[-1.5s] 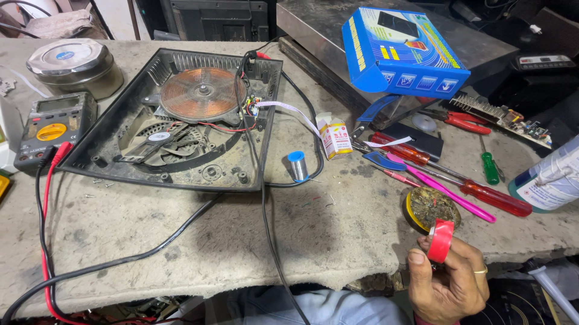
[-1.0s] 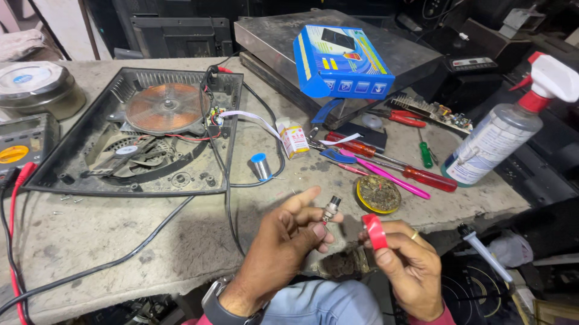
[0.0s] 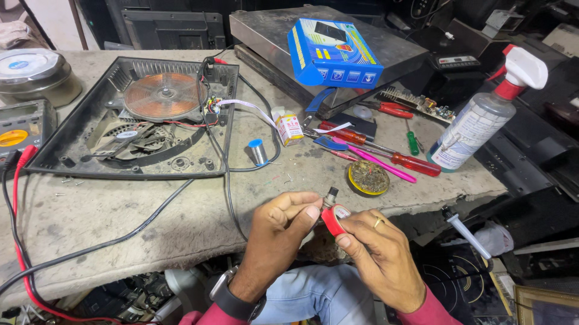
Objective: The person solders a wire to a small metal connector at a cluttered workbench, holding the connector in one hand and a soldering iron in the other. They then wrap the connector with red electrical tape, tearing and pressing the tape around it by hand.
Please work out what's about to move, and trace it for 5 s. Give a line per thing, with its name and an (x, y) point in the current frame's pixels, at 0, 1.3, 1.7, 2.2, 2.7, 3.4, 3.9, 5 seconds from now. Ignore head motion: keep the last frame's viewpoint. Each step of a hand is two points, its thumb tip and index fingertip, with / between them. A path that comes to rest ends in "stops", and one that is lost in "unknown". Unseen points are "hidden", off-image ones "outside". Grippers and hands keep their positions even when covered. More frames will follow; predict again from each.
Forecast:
red electrical tape roll: (336, 221) (332, 222) (329, 224) (325, 232) (317, 226) (305, 207) (313, 223) (315, 230)
small metal connector on a black cable: (329, 199) (324, 203) (318, 203) (310, 212) (306, 206) (325, 216) (326, 244) (309, 212)
left hand: (318, 215)/(318, 200) (322, 223)/(322, 213) (314, 227)/(309, 222) (311, 230)/(303, 229) (304, 224)/(301, 219) (304, 236)/(305, 229) (299, 236)/(294, 227) (294, 221)/(299, 231)
right hand: (340, 241)/(339, 226) (334, 238)/(330, 223) (327, 245)/(325, 228) (322, 253)/(322, 238) (323, 232)/(320, 225) (331, 224)/(303, 216) (342, 252)/(315, 233) (310, 232)/(319, 249)

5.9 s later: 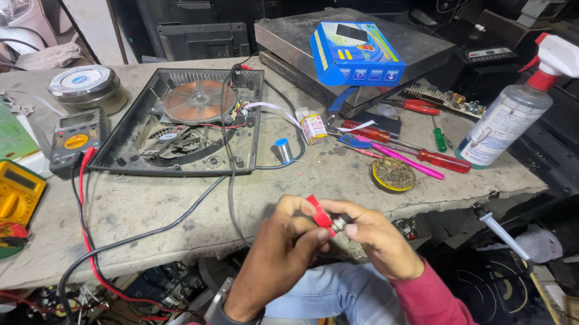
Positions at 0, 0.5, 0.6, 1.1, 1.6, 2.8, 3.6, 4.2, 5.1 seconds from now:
red electrical tape roll: (318, 211) (346, 207) (348, 211) (338, 230) (337, 224) (333, 229) (338, 226) (326, 207) (333, 223)
small metal connector on a black cable: (339, 223) (338, 216) (338, 214) (337, 207) (329, 207) (342, 204) (339, 204) (344, 211) (335, 196)
left hand: (326, 231)/(322, 234) (331, 216)/(324, 182) (337, 213)/(348, 197) (330, 214)/(332, 216) (325, 214)/(331, 224) (316, 217)/(332, 209) (325, 207)/(332, 217) (324, 231)/(316, 200) (324, 203)/(335, 208)
right hand: (348, 227)/(321, 209) (363, 213)/(354, 212) (357, 222)/(358, 217) (340, 240)/(338, 232) (331, 223)/(344, 237) (323, 256)/(336, 241) (333, 225)/(339, 238) (345, 215)/(320, 209) (339, 238)/(337, 230)

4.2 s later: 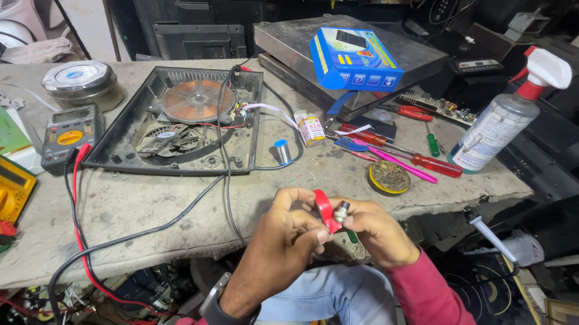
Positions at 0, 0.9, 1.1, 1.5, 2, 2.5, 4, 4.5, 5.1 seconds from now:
red electrical tape roll: (324, 209) (331, 225) (336, 223) (330, 219) (329, 218) (327, 221) (351, 248) (339, 215) (315, 213)
small metal connector on a black cable: (341, 213) (333, 198) (341, 203) (329, 197) (344, 210) (354, 230) (338, 222) (348, 218) hidden
left hand: (322, 233)/(314, 201) (322, 204)/(333, 210) (328, 204)/(333, 204) (316, 200)/(328, 216) (325, 227)/(335, 219) (326, 250)/(310, 177) (321, 222)/(326, 238) (333, 239)/(340, 244) (323, 236)/(306, 216)
right hand: (343, 216)/(317, 211) (337, 239)/(335, 232) (329, 233)/(336, 234) (325, 221)/(335, 238) (338, 225)/(345, 234) (378, 198)/(328, 214) (332, 240)/(337, 252) (355, 234)/(334, 225) (325, 240)/(324, 233)

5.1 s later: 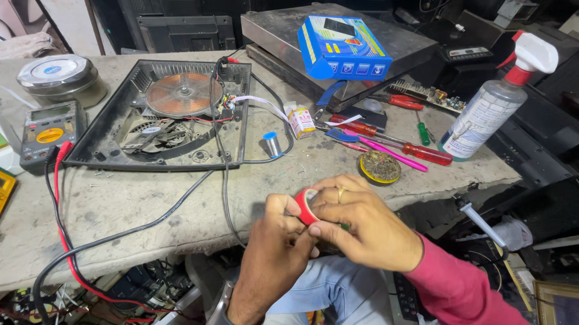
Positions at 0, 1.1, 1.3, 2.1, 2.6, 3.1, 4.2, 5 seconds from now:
red electrical tape roll: (308, 206) (323, 238) (320, 239) (316, 225) (314, 230) (332, 228) (334, 227) (320, 221)
small metal connector on a black cable: hidden (322, 211) (316, 213) (306, 204) (305, 211) (299, 189) (295, 182) (297, 182)
left hand: (316, 229)/(298, 210) (312, 217)/(310, 214) (311, 225)/(314, 224) (299, 212)/(299, 217) (305, 228)/(299, 225) (302, 208)/(307, 216) (296, 208)/(289, 196) (307, 226)/(283, 172)
right hand: (317, 233)/(317, 225) (326, 257)/(321, 244) (323, 259)/(317, 242) (313, 241)/(317, 237) (313, 235)/(316, 235) (322, 226)/(330, 239) (346, 240)/(330, 238) (319, 243)/(321, 226)

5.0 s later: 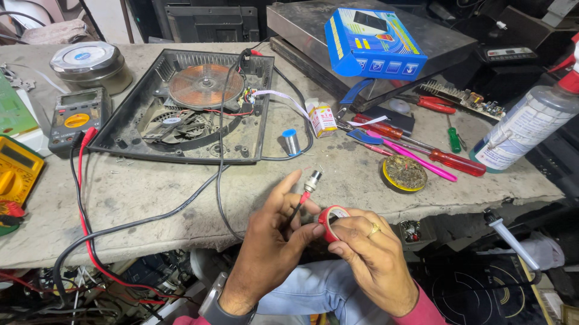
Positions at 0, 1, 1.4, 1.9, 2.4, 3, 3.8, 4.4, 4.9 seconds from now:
red electrical tape roll: (333, 225) (335, 225) (339, 222) (338, 231) (335, 232) (336, 218) (331, 233) (337, 257) (335, 251)
small metal connector on a black cable: (312, 182) (326, 195) (334, 200) (333, 207) (335, 214) (343, 221) (353, 245) (342, 229) (332, 225)
left hand: (319, 228)/(298, 171) (314, 215)/(315, 197) (325, 222)/(324, 203) (324, 220)/(323, 213) (320, 221)/(308, 195) (336, 235)/(330, 227) (335, 262)/(326, 244) (317, 239)/(327, 221) (324, 233)/(321, 232)
right hand: (331, 247)/(334, 230) (347, 234)/(338, 233) (343, 234)/(339, 227) (340, 241)/(336, 229) (344, 235)/(335, 225) (346, 238)/(342, 231) (365, 206)/(324, 228) (328, 287)/(346, 266) (332, 271)/(332, 251)

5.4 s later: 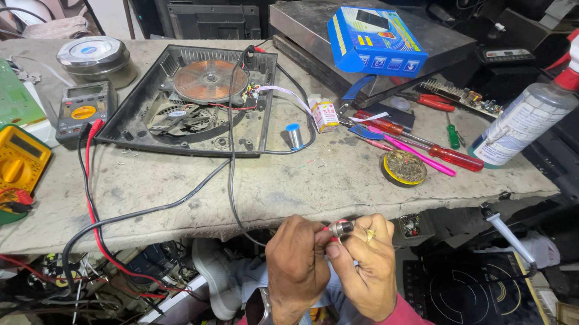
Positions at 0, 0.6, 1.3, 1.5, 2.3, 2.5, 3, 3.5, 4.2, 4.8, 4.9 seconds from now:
red electrical tape roll: (342, 242) (322, 219) (320, 231) (306, 223) (345, 254) (346, 249) (343, 242) (338, 243) (334, 229) (321, 217) (323, 217)
small metal connector on a black cable: (340, 228) (332, 218) (342, 243) (343, 242) (351, 237) (351, 232) (337, 224) (321, 224) (351, 242) hidden hidden
left hand: (326, 230)/(320, 230) (324, 241)/(317, 240) (328, 264)/(319, 263) (322, 257)/(313, 258) (330, 245)/(327, 225) (341, 250)/(334, 224) (333, 228)/(327, 226) (313, 228)/(326, 239) (329, 250)/(334, 243) (326, 240)/(311, 227) (322, 236)/(308, 224)
right hand: (327, 246)/(336, 250) (329, 234)/(333, 233) (360, 224)/(314, 228) (320, 239)/(304, 236) (341, 268)/(335, 256) (342, 262)/(337, 251) (336, 252)/(339, 250) (326, 245)/(336, 256) (353, 253)/(326, 229) (335, 226)/(322, 234) (338, 232)/(328, 234)

